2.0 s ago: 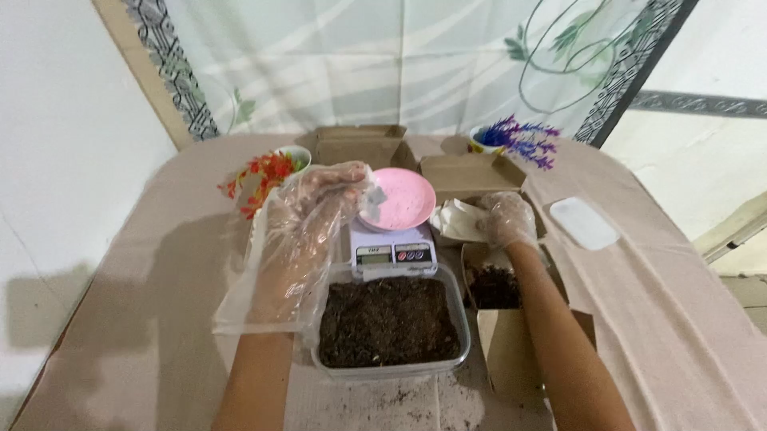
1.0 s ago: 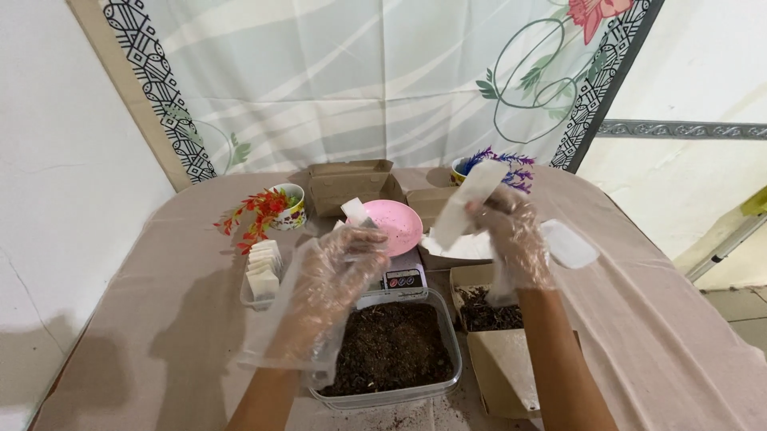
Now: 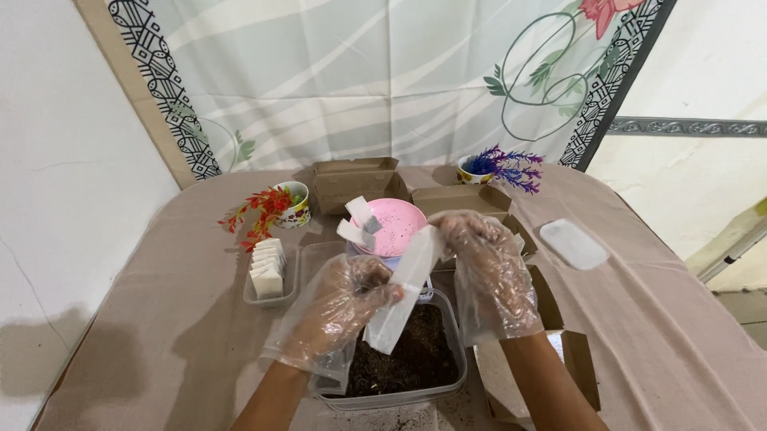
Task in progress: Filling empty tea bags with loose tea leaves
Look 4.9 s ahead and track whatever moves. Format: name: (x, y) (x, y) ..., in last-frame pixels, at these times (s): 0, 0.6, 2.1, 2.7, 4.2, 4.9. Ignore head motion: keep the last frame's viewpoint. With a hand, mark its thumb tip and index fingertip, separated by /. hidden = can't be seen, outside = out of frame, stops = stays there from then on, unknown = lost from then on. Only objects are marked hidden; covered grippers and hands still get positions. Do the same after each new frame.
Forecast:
white paper tea bag: (403, 289) (379, 246) (367, 267) (384, 264) (383, 268) (377, 279)
left hand: (406, 289)/(396, 300) (377, 259)/(372, 271) (343, 306)/(352, 271) (331, 304)/(332, 281) (325, 272)/(380, 270) (371, 273)/(379, 286)
right hand: (447, 222)/(432, 229) (374, 305)/(376, 301) (377, 277)/(363, 277) (382, 268)/(381, 273) (398, 284)/(379, 282) (397, 292)/(384, 289)

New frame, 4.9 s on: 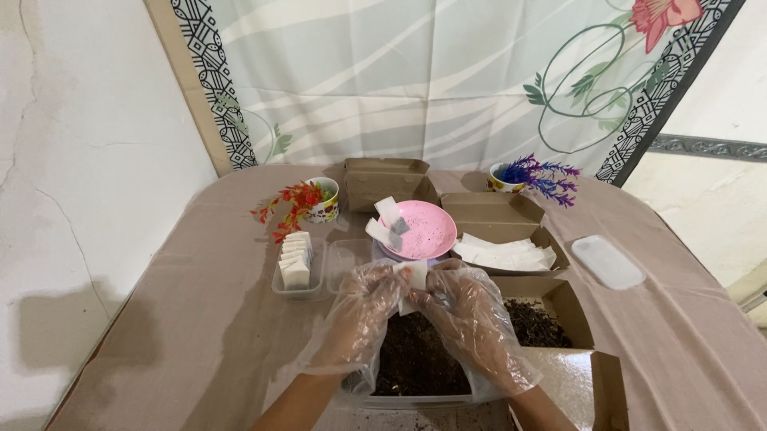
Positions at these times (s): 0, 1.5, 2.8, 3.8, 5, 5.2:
white paper tea bag: (411, 283) (425, 315) (424, 285) (429, 281) (427, 289) (427, 290)
left hand: (406, 276)/(412, 290) (417, 292)/(411, 300) (421, 285)/(426, 274) (424, 290)/(430, 276) stops
right hand: (430, 297)/(418, 293) (427, 288)/(433, 297) (428, 284)/(424, 284) stops

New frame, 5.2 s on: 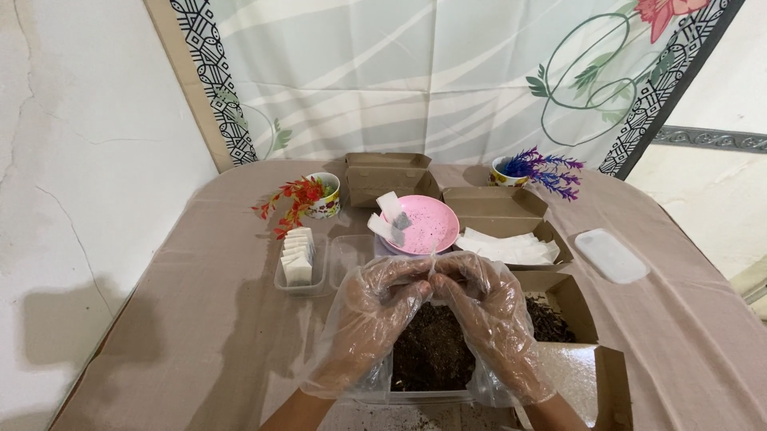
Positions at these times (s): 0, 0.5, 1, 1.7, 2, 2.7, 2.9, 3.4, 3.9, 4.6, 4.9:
white paper tea bag: (430, 281) (430, 275) (430, 268) (431, 270) (431, 269) (429, 270) (429, 270) (429, 265) (428, 264) (422, 289) (420, 308)
left hand: (429, 286)/(434, 264) (426, 282)/(433, 264) (423, 281)/(428, 267) (425, 282)/(430, 266) (425, 281)/(432, 266) (424, 280)/(429, 265) (422, 278)/(425, 266) (430, 282)/(427, 267) (424, 280)/(428, 268) (420, 289)/(419, 277) (404, 285)/(411, 283)
right hand: (435, 276)/(428, 273) (433, 278)/(429, 280) (432, 278)/(426, 280) (436, 276)/(430, 275) (437, 278)/(429, 277) (437, 276)/(428, 277) (440, 278)/(428, 275) (437, 277)/(429, 273) (434, 278)/(425, 280) (438, 282)/(427, 280) (425, 298)/(412, 283)

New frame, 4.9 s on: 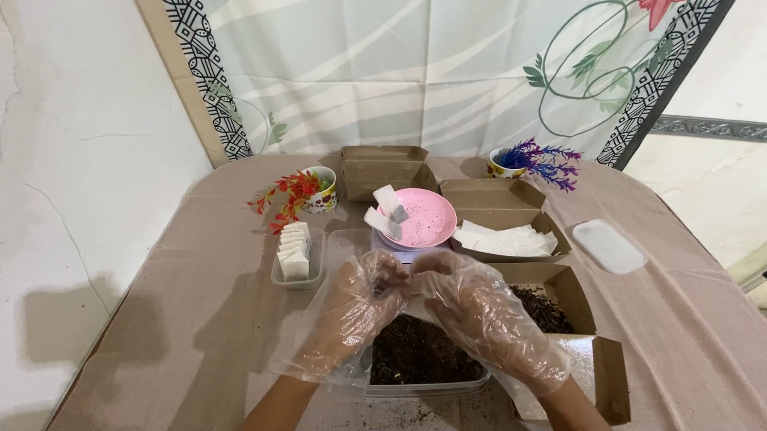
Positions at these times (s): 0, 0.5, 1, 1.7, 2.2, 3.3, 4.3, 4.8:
white paper tea bag: (417, 302) (429, 288) (417, 288) (419, 292) (412, 288) (418, 268) (434, 264) (431, 264)
left hand: (401, 279)/(407, 277) (379, 267)/(414, 269) (414, 281)/(411, 286) (417, 281)/(412, 288) (412, 276)/(412, 283) (421, 279)/(418, 276) (420, 274)/(420, 268) (344, 282)/(408, 263)
right hand: (421, 292)/(408, 277) (437, 271)/(438, 276) (434, 274)/(434, 270) (432, 274)/(432, 267) (426, 284)/(427, 276) (434, 277)/(434, 271) (433, 284)/(434, 270) (432, 279)/(431, 264)

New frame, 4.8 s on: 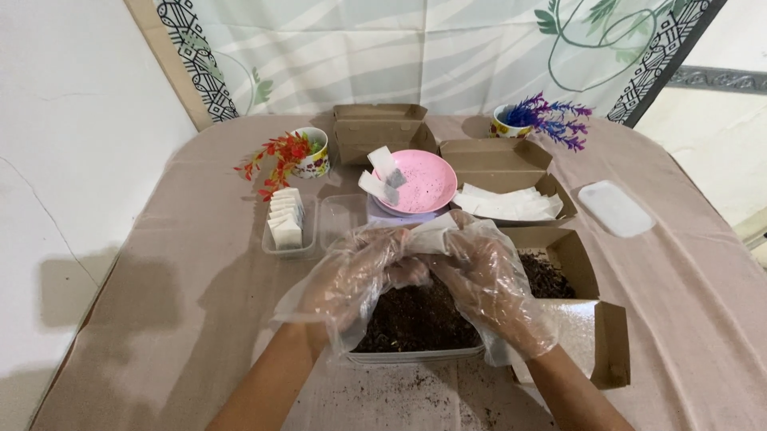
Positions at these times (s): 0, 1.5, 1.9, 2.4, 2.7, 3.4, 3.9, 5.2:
white paper tea bag: (429, 236) (393, 224) stops
left hand: (336, 255)/(404, 234) (357, 226)/(378, 224) (354, 231)/(380, 221) (352, 231)/(377, 221) (353, 236)/(382, 225) (370, 247)/(385, 230) (365, 232)/(380, 227) (365, 230)/(379, 226)
right hand: (430, 251)/(429, 236) (408, 297)/(399, 290) (433, 306)/(433, 290) (430, 299)/(424, 282) (451, 292)/(443, 294) (437, 309)/(426, 298) (425, 304)/(418, 290) (401, 293)/(404, 286)

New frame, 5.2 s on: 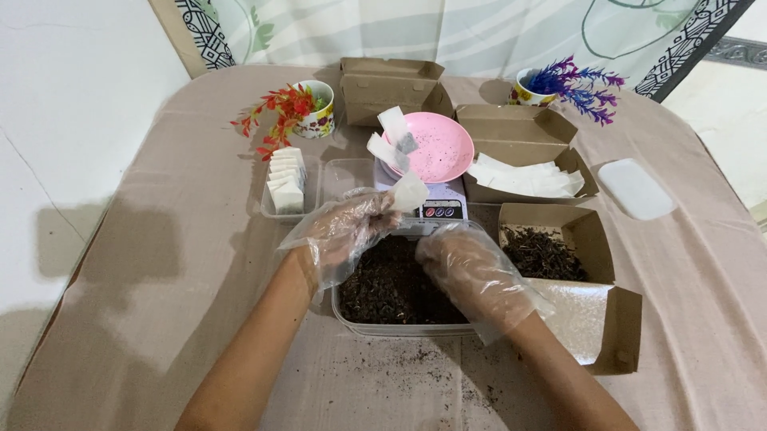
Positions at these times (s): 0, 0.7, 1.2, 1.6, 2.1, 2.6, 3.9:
white paper tea bag: (407, 193) (406, 195) (410, 195) (414, 203) (441, 238) (435, 239) (427, 222)
left hand: (375, 197)/(389, 194) (378, 200)/(388, 195) (377, 202)/(391, 194) (399, 214)/(398, 203) (424, 247)/(427, 248) (418, 223)/(420, 228) (380, 213)/(400, 208)
right hand: (412, 267)/(415, 259) (447, 272)/(436, 260) (440, 282)/(430, 282) (443, 271)/(434, 260) (471, 232)/(459, 226) (465, 247)/(479, 232) (464, 251)/(451, 236)

